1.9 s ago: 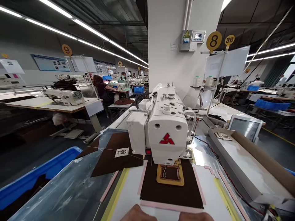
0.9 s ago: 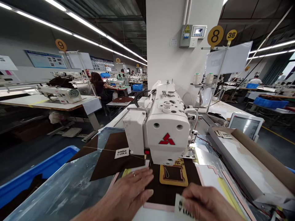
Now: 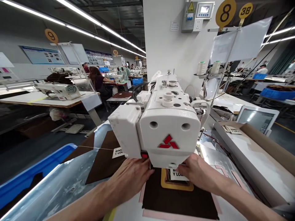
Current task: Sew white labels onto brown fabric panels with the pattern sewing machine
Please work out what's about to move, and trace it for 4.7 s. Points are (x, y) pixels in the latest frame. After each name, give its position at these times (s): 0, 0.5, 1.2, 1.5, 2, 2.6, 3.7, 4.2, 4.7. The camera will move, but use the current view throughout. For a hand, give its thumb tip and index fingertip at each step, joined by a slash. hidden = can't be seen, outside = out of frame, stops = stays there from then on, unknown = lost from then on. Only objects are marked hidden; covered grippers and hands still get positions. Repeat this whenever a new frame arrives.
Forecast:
white BIMBA Y LOLA label: (179, 173) (179, 172) (177, 173) (177, 173) (175, 174) (176, 174) (172, 174) stops
brown fabric panel: (179, 192) (179, 192) (179, 192) (179, 192) (179, 190) (179, 190) (171, 189) stops
left hand: (151, 167)/(150, 172) (144, 165)/(143, 171) (152, 182)/(158, 184) (167, 206)/(171, 181) (165, 203)/(173, 182) (166, 206)/(172, 181) (163, 198)/(171, 178) (165, 204)/(169, 183) (162, 199)/(170, 179)

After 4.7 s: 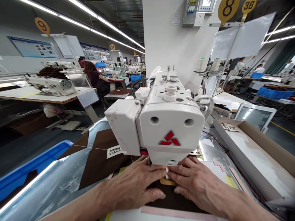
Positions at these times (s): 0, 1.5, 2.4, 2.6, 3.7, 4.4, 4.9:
white BIMBA Y LOLA label: (169, 173) (173, 173) (173, 173) (172, 171) (170, 166) (158, 173) (164, 172)
brown fabric panel: (170, 188) (170, 188) (171, 191) (170, 187) (170, 178) (155, 188) (164, 187)
left hand: (161, 196)/(169, 176) (151, 198)/(161, 176) (151, 202)/(161, 178) (153, 195)/(162, 175) (153, 183)/(162, 166) (141, 188)/(150, 175) (158, 196)/(163, 174)
right hand: (175, 191)/(165, 176) (174, 191)/(164, 179) (175, 190)/(167, 183) (175, 186)/(165, 180) (175, 174)/(167, 171) (166, 196)/(160, 181) (169, 198)/(163, 179)

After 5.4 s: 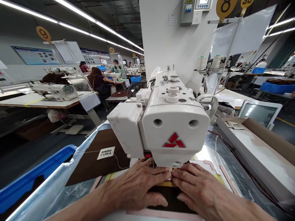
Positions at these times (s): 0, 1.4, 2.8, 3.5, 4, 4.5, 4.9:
white BIMBA Y LOLA label: (170, 173) (168, 174) (172, 170) (169, 171) (176, 173) (176, 167) (178, 169)
brown fabric panel: (170, 189) (169, 188) (169, 188) (169, 188) (171, 189) (170, 175) (171, 177)
left hand: (168, 208)/(175, 179) (157, 204)/(172, 176) (161, 194)/(173, 176) (159, 195)/(172, 177) (156, 189)/(170, 175) (160, 181)/(168, 167) (160, 182)/(170, 166)
right hand: (179, 195)/(170, 182) (204, 200)/(195, 189) (175, 209)/(170, 184) (196, 205)/(190, 187) (196, 202)/(190, 184) (196, 194)/(189, 179) (198, 197)/(192, 183)

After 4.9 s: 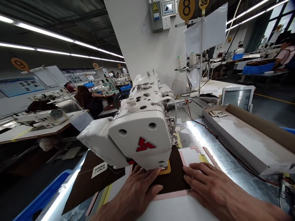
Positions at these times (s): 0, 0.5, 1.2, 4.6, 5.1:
white BIMBA Y LOLA label: (158, 170) (103, 182) stops
brown fabric panel: (164, 178) (161, 182) (168, 186) hidden hidden
small white backing paper: hidden hidden hidden (251, 129) (211, 162)
left hand: (156, 186)/(163, 168) (140, 192)/(145, 174) (149, 201)/(153, 180) unknown
right hand: (190, 191)/(183, 179) (192, 196)/(186, 188) (189, 207)/(185, 192) (255, 129)/(259, 140) unknown

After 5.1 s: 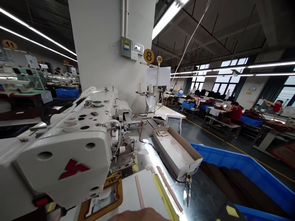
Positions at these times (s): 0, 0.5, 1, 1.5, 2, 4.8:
small white backing paper: (147, 179) outside outside (98, 216) (98, 215) hidden

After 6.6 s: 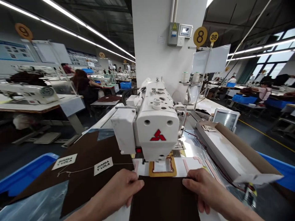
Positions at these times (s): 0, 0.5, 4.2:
brown fabric panel: (164, 200) (165, 187) hidden
left hand: (145, 182)/(129, 195) (147, 164)/(139, 175) (139, 167)/(141, 173)
right hand: (183, 182)/(190, 190) (179, 160)/(182, 167) unknown

